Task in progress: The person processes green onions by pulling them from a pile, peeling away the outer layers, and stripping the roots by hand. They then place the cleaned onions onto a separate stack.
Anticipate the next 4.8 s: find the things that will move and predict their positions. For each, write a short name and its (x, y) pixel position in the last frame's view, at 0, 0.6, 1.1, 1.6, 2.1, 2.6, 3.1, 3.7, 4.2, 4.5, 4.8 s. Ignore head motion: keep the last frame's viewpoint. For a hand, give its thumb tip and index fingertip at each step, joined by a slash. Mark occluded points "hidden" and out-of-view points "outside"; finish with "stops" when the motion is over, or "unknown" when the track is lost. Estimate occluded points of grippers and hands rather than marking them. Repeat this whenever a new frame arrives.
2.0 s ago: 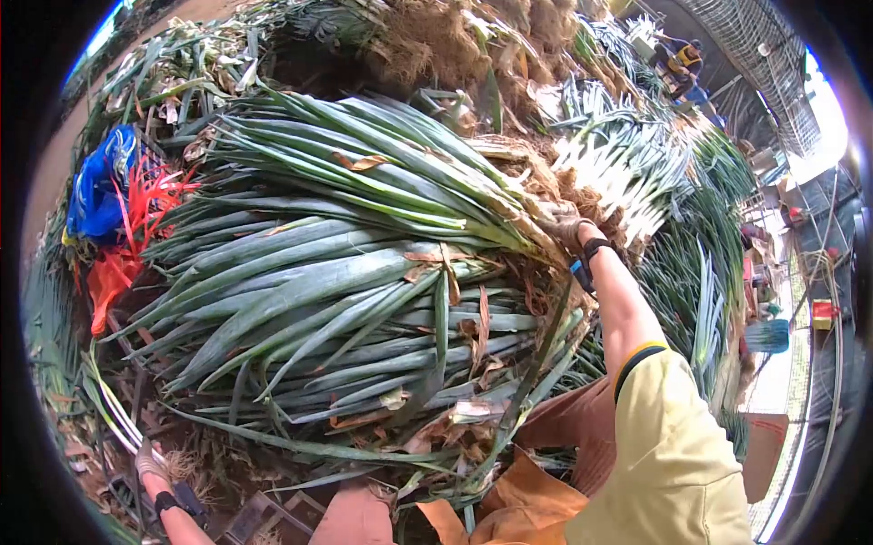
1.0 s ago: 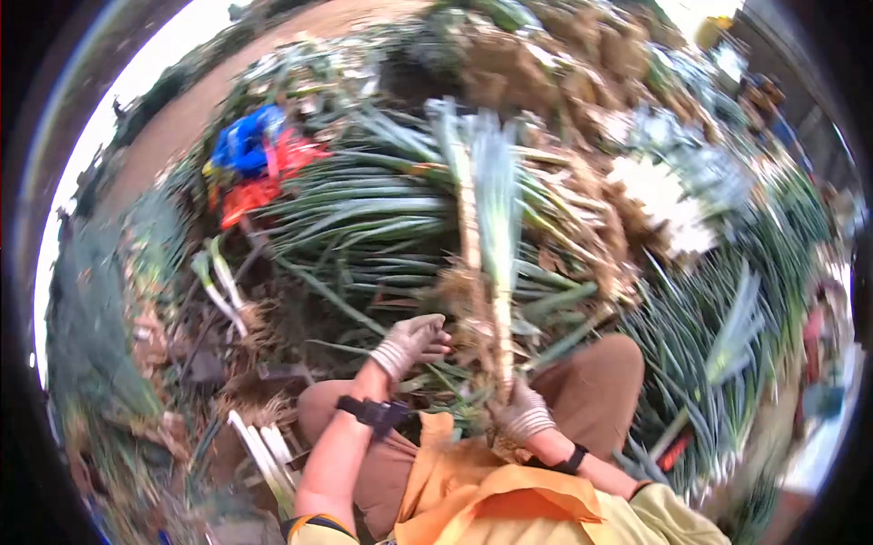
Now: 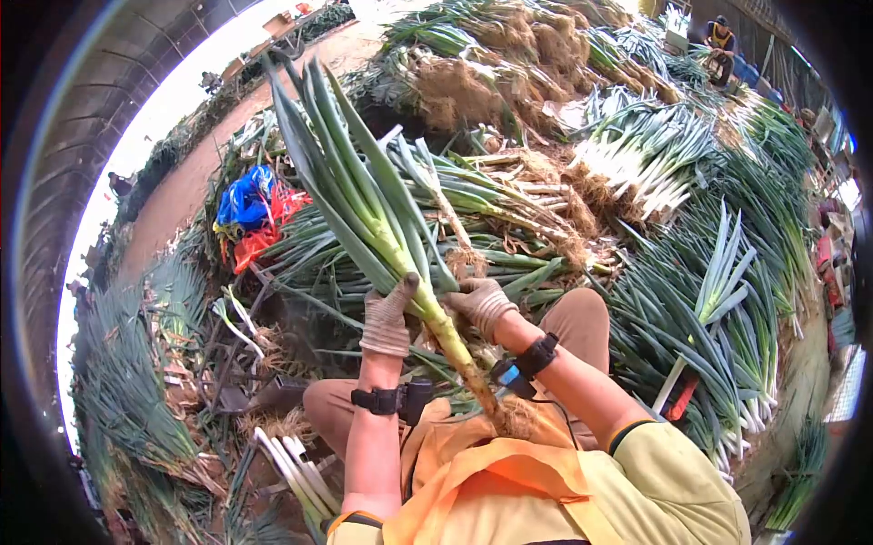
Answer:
thick green onion: (409, 279) (400, 303) (356, 329) (359, 324) (290, 287) (216, 288) (237, 300) (253, 312) (296, 336) (337, 344) (341, 347)
left hand: (405, 278)/(407, 271) (388, 308)/(407, 299) (383, 346)/(398, 332) (464, 425)/(468, 410) (275, 269)/(286, 263) (188, 259)/(201, 259) (195, 272)/(218, 262) (216, 283)/(227, 282) (274, 312)/(281, 303) (331, 320)/(330, 324) (335, 320)/(336, 326)
right hand: (453, 299)/(456, 296) (446, 410)/(449, 399) (433, 420)/(432, 407) (445, 390)/(433, 369) (380, 346)/(369, 327) (523, 419)/(516, 414) (379, 388)/(366, 373) (437, 377)/(426, 338) (453, 414)/(443, 395) (471, 421)/(472, 408) (476, 420)/(477, 411)

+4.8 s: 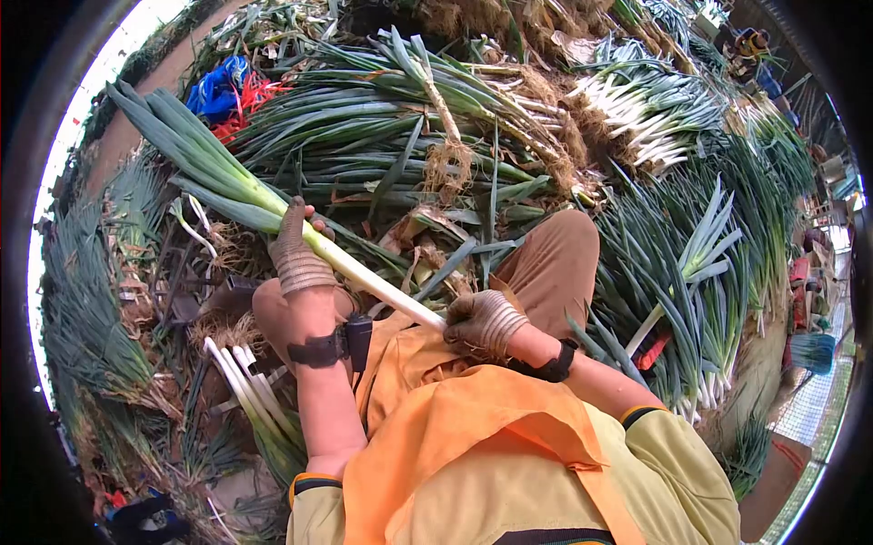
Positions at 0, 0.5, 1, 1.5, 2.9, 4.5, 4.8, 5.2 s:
thick green onion: (300, 232) (289, 232) (223, 231) (248, 198) (363, 158) (159, 166) (166, 170) (206, 183)
left hand: (297, 198)/(297, 207) (278, 199)/(283, 209) (190, 200)/(196, 194) (176, 179)/(210, 144) (346, 140)/(357, 132) (105, 139)/(123, 130) (122, 150)/(146, 138) (164, 155)/(180, 148)
right hand: (449, 332)/(451, 322) (465, 319)/(463, 313) (520, 287)/(512, 274) (449, 311)/(442, 307) (424, 225)/(429, 230) (413, 222)/(386, 194) (429, 319)/(429, 310) (466, 290)/(456, 270)

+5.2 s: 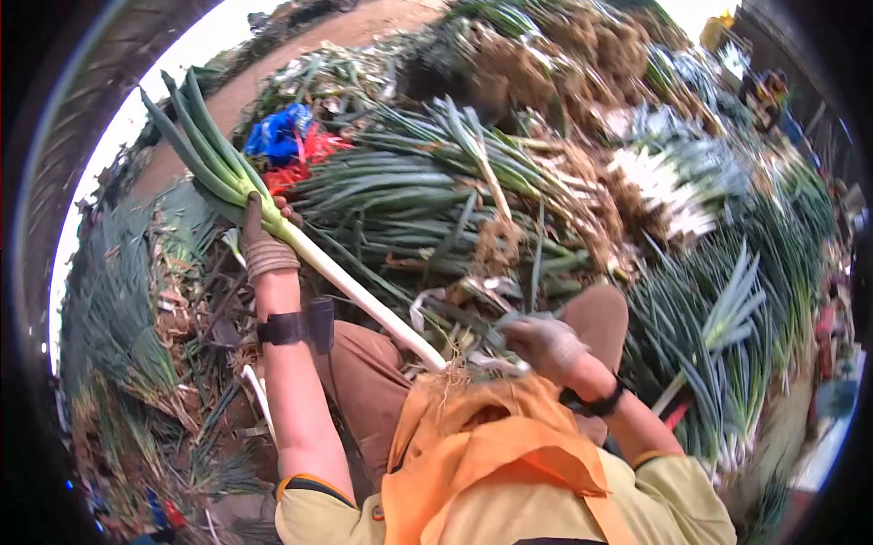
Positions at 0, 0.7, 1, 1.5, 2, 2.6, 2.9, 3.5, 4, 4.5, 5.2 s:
thick green onion: (284, 229) (357, 272) (358, 257) (343, 233) (657, 370) (688, 411) (688, 411) hidden hidden hidden hidden
red-handled knife: (677, 414) (677, 414) (677, 414) (677, 414) (677, 414) (677, 414) (677, 414) (670, 390) (722, 373) (591, 297) (227, 258)
left hand: (251, 196)/(265, 193) (334, 233)/(351, 228) (327, 239)/(360, 193) (299, 178)/(320, 168) (589, 276)/(623, 266) (636, 343)/(637, 346) (575, 306)/(588, 306) (502, 320)/(509, 317) (486, 318)/(490, 320) (527, 339)/(532, 332) (269, 286)/(272, 283)
right hand: (510, 354)/(503, 336) (473, 390)/(473, 389) (484, 389)/(487, 384) (518, 329)/(518, 317) (687, 414)/(690, 395) (688, 430)/(695, 439) (677, 427)/(672, 433) (682, 394)/(683, 387) (713, 374)/(721, 366) (551, 344)/(547, 334) (339, 303)/(341, 293)

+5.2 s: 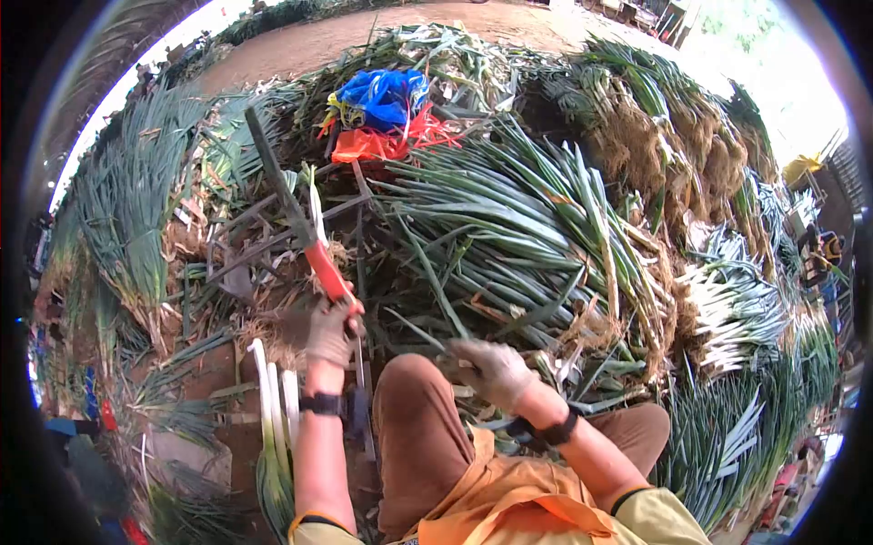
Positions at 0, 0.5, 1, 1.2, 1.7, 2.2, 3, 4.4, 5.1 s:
slender green onion: (604, 245) (604, 245) (604, 245) (585, 243) (563, 328) (565, 305) (546, 329) (556, 321) (491, 253)
red-handled knife: (306, 234) (343, 221) (334, 231) stops
left hand: (351, 296)/(351, 289) (339, 228)/(345, 230) (332, 277)/(332, 265) (362, 264)/(375, 253) (580, 318)/(590, 331) (530, 372)/(522, 376) (532, 341)/(534, 352) (575, 373)/(573, 378) (538, 242)/(533, 242)
right hand: (459, 372)/(459, 356) (553, 425)/(549, 423) (625, 316)/(628, 313) (573, 302)/(569, 306) (532, 467)/(530, 456) (559, 433)/(568, 426) (558, 448)/(568, 431) (567, 430)/(569, 421) (619, 502)/(610, 491)

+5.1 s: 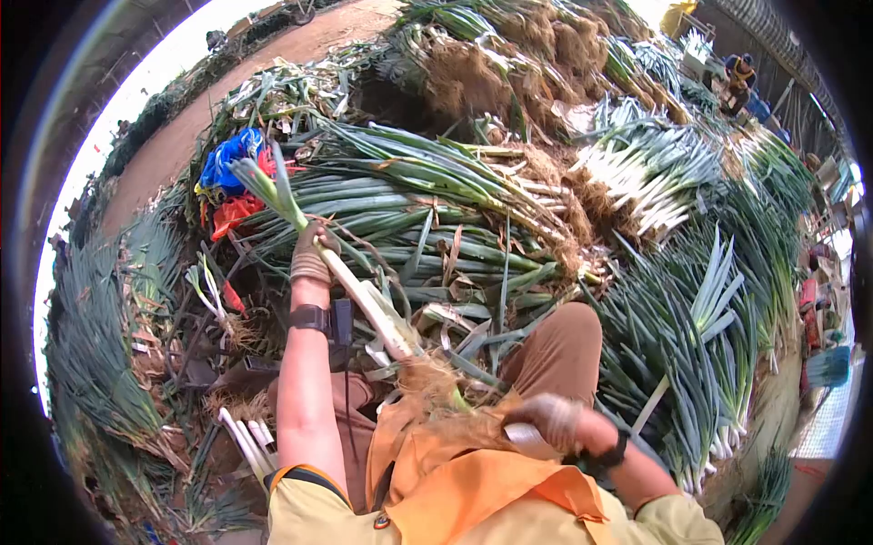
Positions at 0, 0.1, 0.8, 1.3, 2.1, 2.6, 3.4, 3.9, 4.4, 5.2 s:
slender green onion: (322, 248) (333, 263) (338, 273) (337, 304) (367, 318) (375, 323) (382, 325) (369, 317) (370, 318) (372, 306)
left hand: (324, 221)/(321, 223) (331, 230)/(329, 239) (352, 274)/(350, 273) (350, 302)/(357, 292) (372, 326)/(384, 326) (378, 330)/(388, 331) (388, 333)/(398, 327) (369, 318)/(387, 320) (374, 327)/(380, 321) (392, 394)/(392, 376)
right hand: (522, 425)/(505, 416) (491, 351)/(471, 323) (513, 349)/(517, 342) (481, 305)/(487, 301) (443, 403)/(451, 400) (446, 394)/(448, 393) (430, 366)/(433, 351) (433, 401)/(432, 390) (435, 409)/(437, 406) (444, 397)/(445, 393)

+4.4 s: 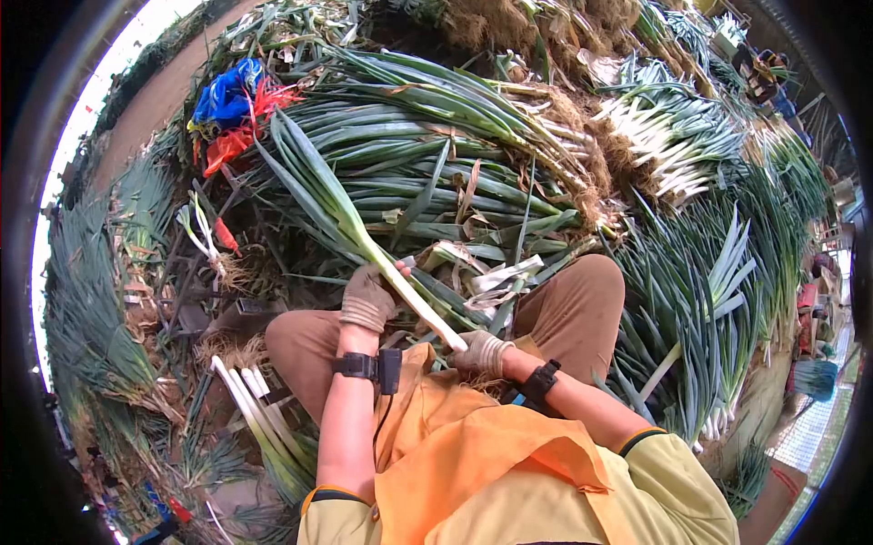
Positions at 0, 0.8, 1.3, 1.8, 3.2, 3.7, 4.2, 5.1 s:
slender green onion: (378, 256) (382, 242) (392, 241) (385, 246) (361, 263) (390, 259) (391, 266) (312, 223)
left hand: (383, 266)/(390, 259) (403, 346)/(404, 324) (462, 417)/(470, 413) (357, 213)/(376, 212) (318, 224)/(343, 192) (369, 214)/(377, 189) (352, 226)/(385, 199) (273, 186)/(282, 186)
right hand: (446, 361)/(447, 356) (457, 349)/(458, 343) (465, 345)/(463, 341) (471, 385)/(469, 369) (451, 349)/(443, 327) (488, 376)/(484, 369) (508, 352)/(500, 354) (545, 433)/(549, 435)

